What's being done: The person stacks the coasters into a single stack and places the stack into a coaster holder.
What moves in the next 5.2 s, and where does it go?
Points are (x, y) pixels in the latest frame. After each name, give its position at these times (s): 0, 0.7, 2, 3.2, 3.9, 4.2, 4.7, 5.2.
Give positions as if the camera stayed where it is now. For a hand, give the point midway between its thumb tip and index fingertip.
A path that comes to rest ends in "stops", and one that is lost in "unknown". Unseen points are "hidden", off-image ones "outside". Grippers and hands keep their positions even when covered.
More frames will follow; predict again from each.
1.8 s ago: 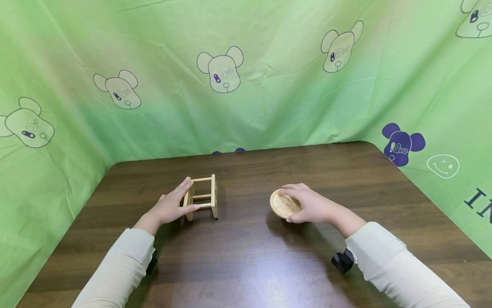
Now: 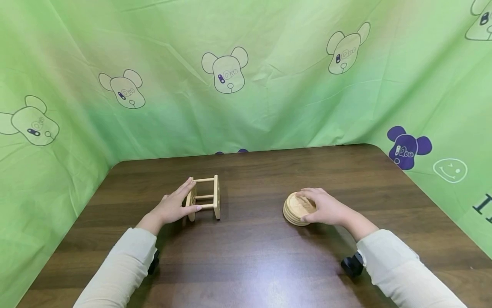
left hand: (212, 193) (212, 193) (245, 183) (299, 203) (311, 203) stops
right hand: (312, 206) (311, 204) (325, 204) (323, 205) stops

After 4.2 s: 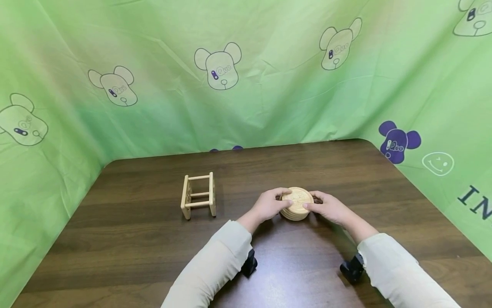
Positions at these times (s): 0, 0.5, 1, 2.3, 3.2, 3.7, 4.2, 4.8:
stack of round wooden coasters: (296, 204) (296, 204) (294, 203) (290, 193) (260, 184) (232, 180) (215, 178) (204, 180)
left hand: (305, 197) (305, 196) (303, 196) (295, 186) (264, 177) (236, 173) (220, 172) (208, 173)
right hand: (317, 200) (316, 199) (315, 202) (307, 193) (280, 181) (252, 177) (234, 175) (221, 176)

